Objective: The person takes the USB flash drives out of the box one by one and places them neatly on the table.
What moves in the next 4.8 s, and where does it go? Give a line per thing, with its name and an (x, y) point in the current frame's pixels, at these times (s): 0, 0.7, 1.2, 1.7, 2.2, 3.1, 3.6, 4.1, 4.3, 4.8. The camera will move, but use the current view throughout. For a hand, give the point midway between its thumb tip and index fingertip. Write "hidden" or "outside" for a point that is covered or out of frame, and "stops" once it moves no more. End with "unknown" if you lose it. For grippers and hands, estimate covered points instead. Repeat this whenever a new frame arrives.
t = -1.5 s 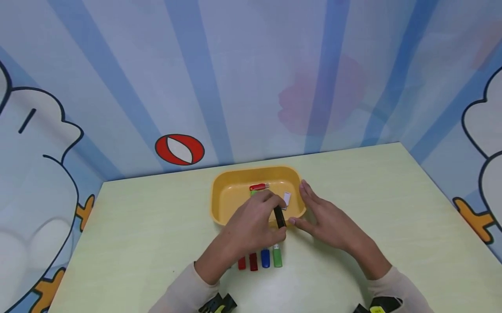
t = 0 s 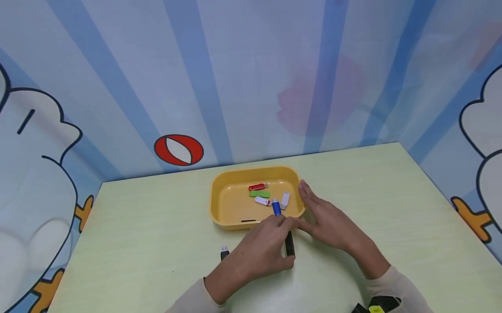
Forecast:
left hand: (294, 235) (291, 243) (292, 242) (292, 238) (291, 245) (292, 242) (293, 232) (283, 217) (278, 211) (269, 202)

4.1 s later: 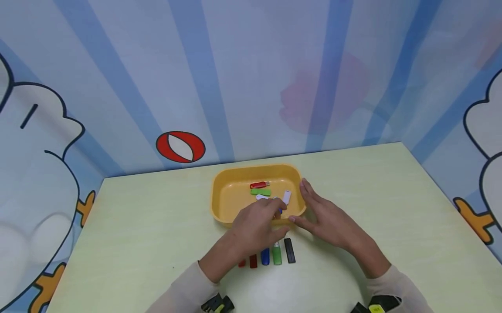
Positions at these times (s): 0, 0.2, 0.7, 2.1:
left hand: (284, 215) (279, 209) (271, 200) (268, 199)

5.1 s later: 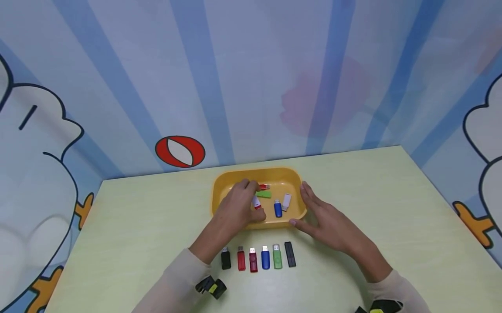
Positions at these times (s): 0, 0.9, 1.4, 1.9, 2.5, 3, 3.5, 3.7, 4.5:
white and red USB flash drive: (256, 203) (253, 208) (250, 213) (246, 221) (239, 234) (233, 245) (229, 257) (227, 262) (226, 285)
left hand: (260, 196) (258, 204) (255, 211) (252, 219) (246, 230) (241, 239) (238, 248) (236, 254) (237, 279)

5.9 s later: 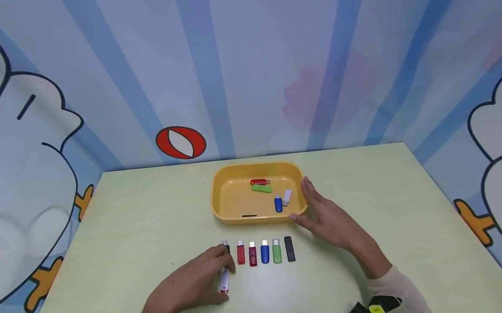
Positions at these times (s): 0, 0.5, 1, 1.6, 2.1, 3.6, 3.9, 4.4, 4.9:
left hand: (235, 278) (237, 266) (240, 251) (244, 231) (247, 219) (264, 199) (268, 197) (273, 198) (277, 200)

